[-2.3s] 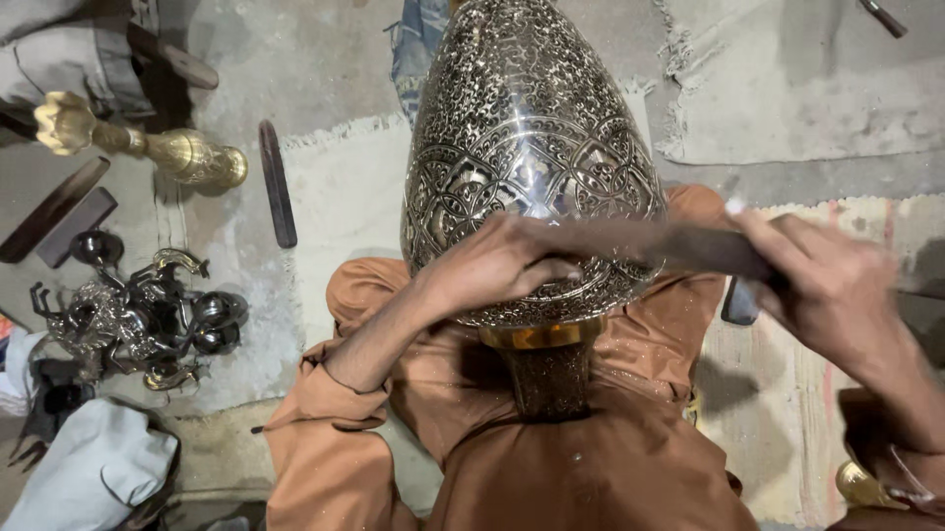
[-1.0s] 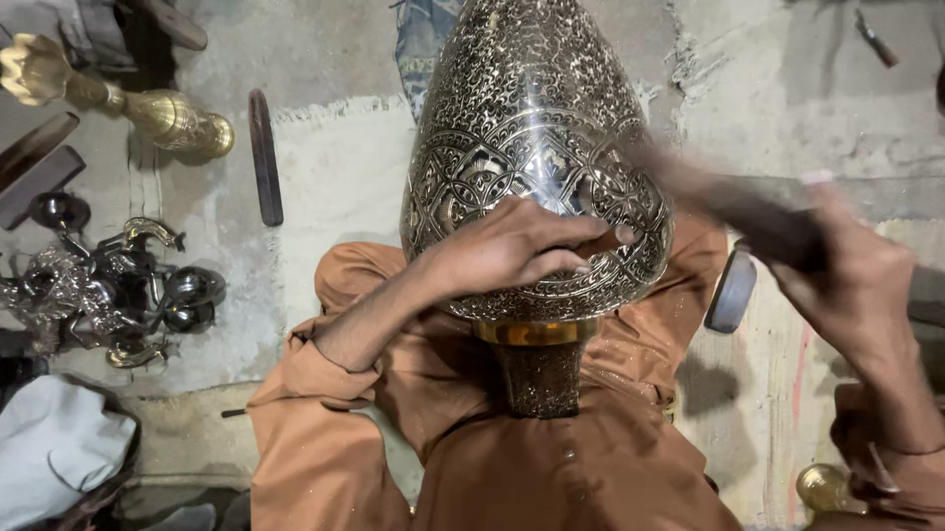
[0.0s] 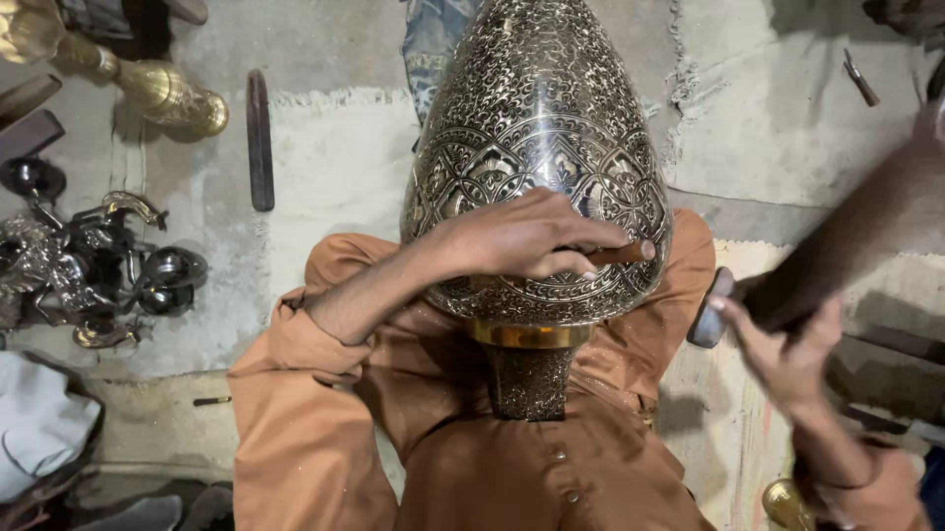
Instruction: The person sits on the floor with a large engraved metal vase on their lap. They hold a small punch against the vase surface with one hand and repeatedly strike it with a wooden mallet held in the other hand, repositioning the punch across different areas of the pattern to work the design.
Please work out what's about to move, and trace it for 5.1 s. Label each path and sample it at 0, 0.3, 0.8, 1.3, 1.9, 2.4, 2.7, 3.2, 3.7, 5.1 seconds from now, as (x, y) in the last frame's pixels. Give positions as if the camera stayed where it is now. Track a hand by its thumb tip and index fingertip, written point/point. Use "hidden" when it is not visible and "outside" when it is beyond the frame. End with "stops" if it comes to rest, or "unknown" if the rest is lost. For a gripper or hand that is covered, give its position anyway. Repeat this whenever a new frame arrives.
dark wooden mallet stick: (845, 243) (725, 272) (771, 294) (774, 249) (737, 247) (685, 209) (881, 198) (702, 199) (792, 194) (669, 208)
small brown punch: (620, 254) (623, 256) (624, 255) (625, 255) (623, 238) (589, 213) (586, 211) (585, 214) (588, 217) (595, 235)
left hand: (593, 280)/(633, 243) (590, 281)/(625, 244) (582, 279)/(627, 247) (592, 283)/(641, 244) (602, 262)/(641, 239) (585, 244)/(595, 210) (580, 243)/(596, 199) (577, 244)/(594, 207) (581, 248)/(601, 203) (585, 251)/(616, 215)
right hand: (731, 292)/(769, 270) (711, 304)/(742, 279) (714, 303)/(749, 274) (731, 294)/(796, 243) (754, 297)/(798, 242) (758, 259)/(754, 199) (818, 205)/(906, 128) (777, 245)/(773, 180) (737, 247)/(759, 181) (761, 264)/(754, 185)

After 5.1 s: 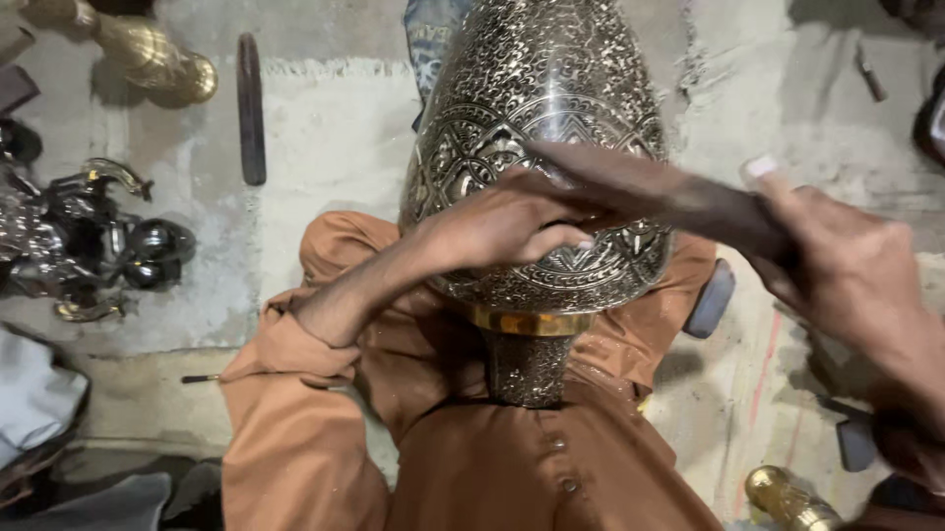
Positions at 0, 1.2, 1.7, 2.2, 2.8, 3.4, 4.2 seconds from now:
dark wooden mallet stick: (672, 198) (748, 159) (817, 110) (732, 170) (665, 201) (689, 200) (675, 197)
small brown punch: (600, 223) (569, 186) (580, 186) (588, 197) (578, 210) (596, 209) (577, 225)
left hand: (589, 238)/(622, 203) (565, 215)/(578, 175) (568, 220)/(594, 175) (571, 228)/(596, 194) (571, 235)/(603, 193) (579, 237)/(617, 204) (575, 255)/(600, 211)
right hand: (760, 258)/(761, 178) (730, 208)/(748, 125) (738, 199)/(783, 129) (752, 232)/(798, 214) (737, 243)/(741, 161) (721, 238)/(743, 171) (704, 271)/(735, 202)

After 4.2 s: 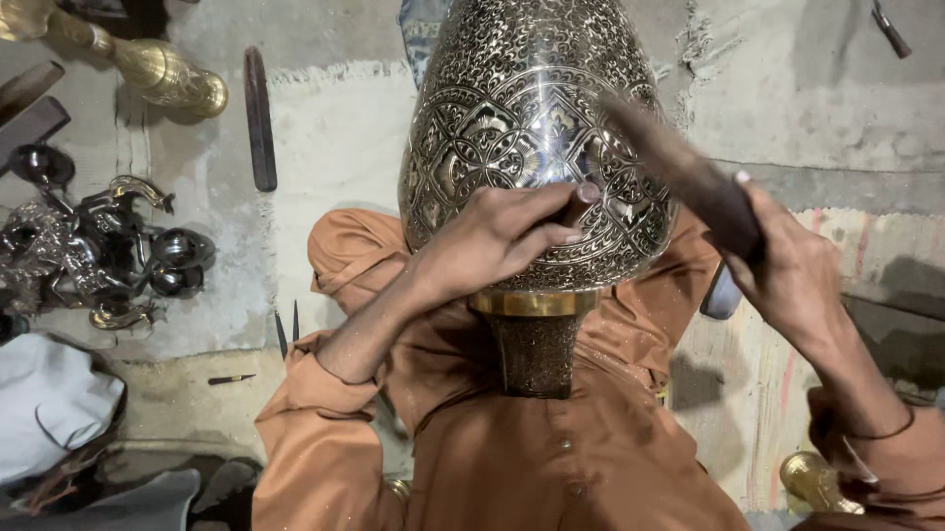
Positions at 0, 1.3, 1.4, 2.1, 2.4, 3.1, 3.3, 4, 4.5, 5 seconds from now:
dark wooden mallet stick: (685, 174) (866, 130) (730, 205) (689, 176) (650, 169) (644, 132) (883, 37) (620, 168) (688, 76) (712, 152)
small brown punch: (577, 205) (596, 214) (594, 216) (554, 212) (546, 207) (546, 208) (544, 203) (546, 211) (560, 206) (567, 214)
left hand: (578, 235)/(600, 189) (580, 237)/(598, 204) (582, 238)/(606, 211) (563, 237)/(565, 215) (559, 230)/(556, 201) (556, 225)/(558, 205) (554, 226)/(553, 193) (552, 227)/(557, 194) (552, 230)/(560, 204) (560, 232)/(576, 203)
right hand: (722, 249)/(748, 173) (774, 249)/(815, 222) (776, 242)/(802, 221) (796, 236)/(780, 145) (778, 192)/(749, 117) (754, 153)/(733, 62) (738, 142)/(739, 29) (776, 164)/(713, 114) (746, 193)/(750, 93) (762, 212)/(775, 115)

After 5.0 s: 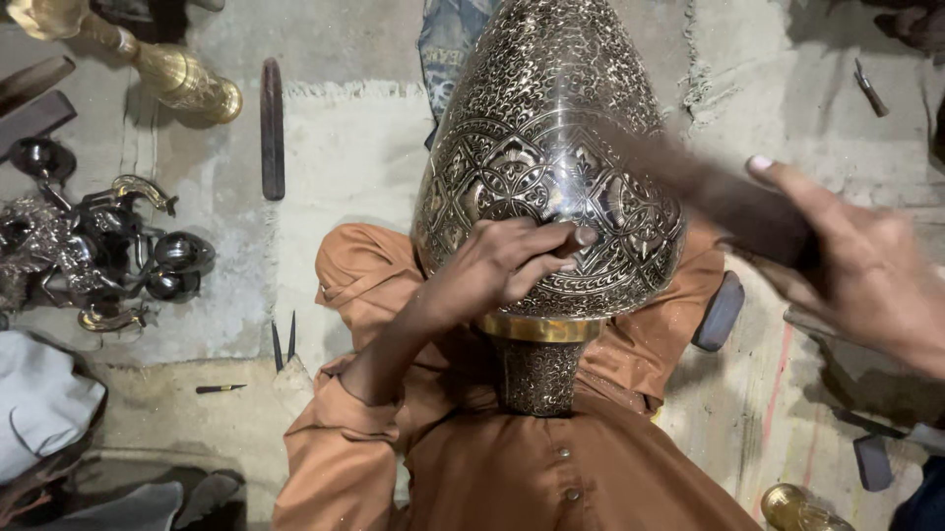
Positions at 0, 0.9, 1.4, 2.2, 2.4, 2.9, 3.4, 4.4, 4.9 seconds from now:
dark wooden mallet stick: (712, 195) (665, 193) (644, 195) (867, 116) (774, 119) (645, 200) (861, 143) (726, 209) (670, 226)
small brown punch: (573, 243) (556, 223) (553, 233) (556, 228) (555, 223) (560, 235) (567, 231) (580, 237) (583, 242)
left hand: (565, 261)/(582, 233) (563, 248)/(574, 207) (557, 252)/(563, 224) (557, 251)/(563, 221) (558, 248)/(567, 217) (560, 253)/(574, 218) (561, 257)/(578, 223) (566, 259)/(594, 229) (567, 267)/(585, 243)
right hand: (755, 254)/(772, 166) (774, 227)/(738, 175) (788, 218)/(752, 163) (775, 187)/(801, 151) (783, 191)/(803, 147) (784, 238)/(746, 183) (756, 207)/(806, 147) (754, 247)/(786, 194) (774, 280)/(786, 258)

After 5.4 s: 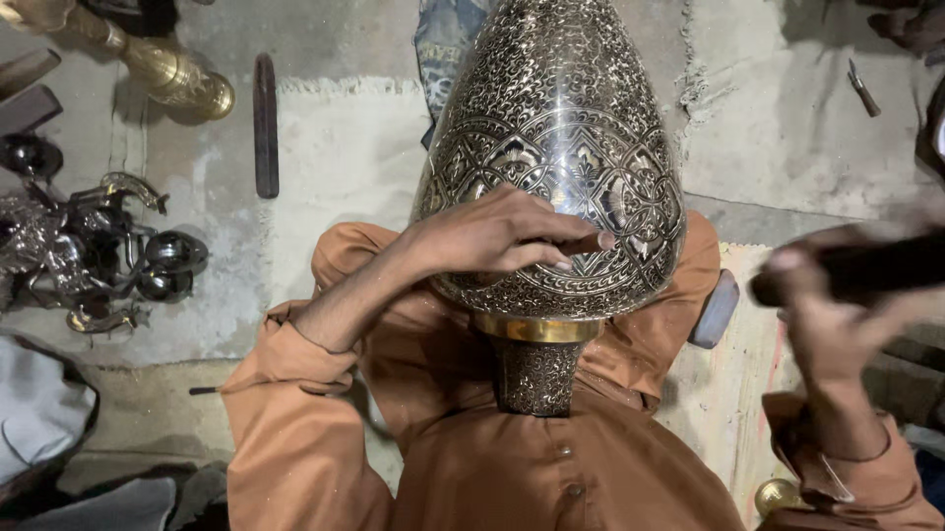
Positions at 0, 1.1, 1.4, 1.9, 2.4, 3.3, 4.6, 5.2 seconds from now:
large engraved metal vase: (549, 168) (549, 168) (549, 168) (549, 168) (549, 168) (549, 168) (539, 180) (546, 189)
dark wooden mallet stick: (864, 268) (732, 242) (792, 163) (674, 87) (625, 68) (609, 171) (643, 336) (643, 336)
small brown punch: (588, 243) (587, 229) (541, 206) (523, 199) (512, 197) (504, 215) hidden hidden
left hand: (569, 263)/(598, 233) (573, 243)/(599, 223) (551, 233)/(551, 215) (540, 222)/(535, 221) (533, 222)/(528, 215) (514, 235)/(516, 223) (436, 126)/(471, 145) (441, 126)/(477, 147)
right hand: (777, 253)/(796, 255) (766, 285)/(795, 237) (784, 261)/(855, 200) (757, 164)/(750, 117) (641, 156)/(614, 73) (729, 200)/(678, 132) (712, 151)/(661, 153) (657, 115)/(606, 127)

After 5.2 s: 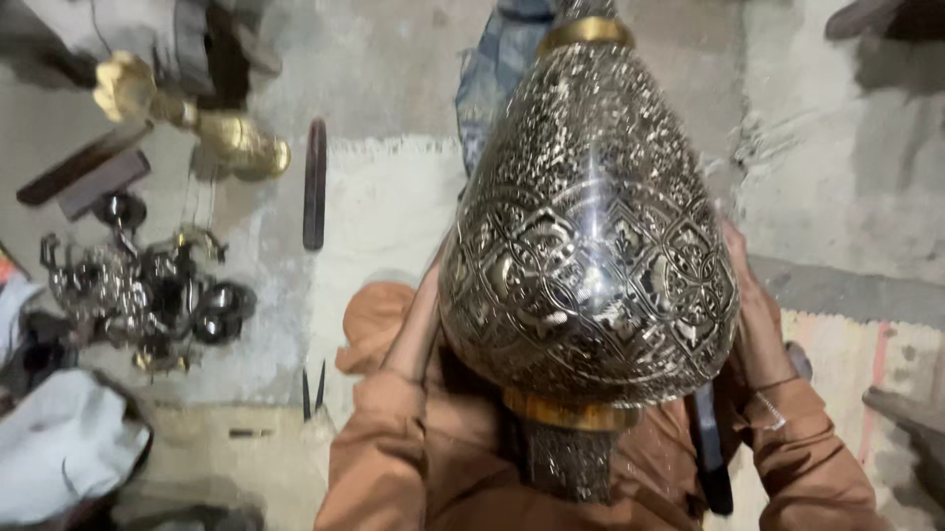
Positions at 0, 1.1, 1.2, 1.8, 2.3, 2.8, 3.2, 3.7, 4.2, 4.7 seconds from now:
dark wooden mallet stick: (706, 428) (706, 428) (706, 428) (706, 428) (706, 428) (706, 428) (706, 428) (706, 428) (686, 411) (869, 349)
small brown punch: hidden hidden hidden hidden hidden hidden hidden (416, 261) (585, 269) (599, 286)
left hand: (479, 180)/(517, 199) (471, 161)/(493, 165) (473, 160)/(492, 161) (445, 181)/(469, 187) (427, 168)/(451, 198) (362, 288)/(337, 289) (367, 288)/(316, 284) (421, 269)/(413, 234) (607, 290)/(604, 268) (621, 305)/(614, 289)
right hand: (707, 171)/(652, 180) (675, 199)/(635, 206) (672, 198)/(632, 207) (645, 202)/(612, 214) (679, 209)/(654, 209) (740, 309)/(767, 278) (748, 340)/(769, 309) (692, 365)/(698, 339) (645, 430)/(682, 378) (805, 428)/(837, 390)

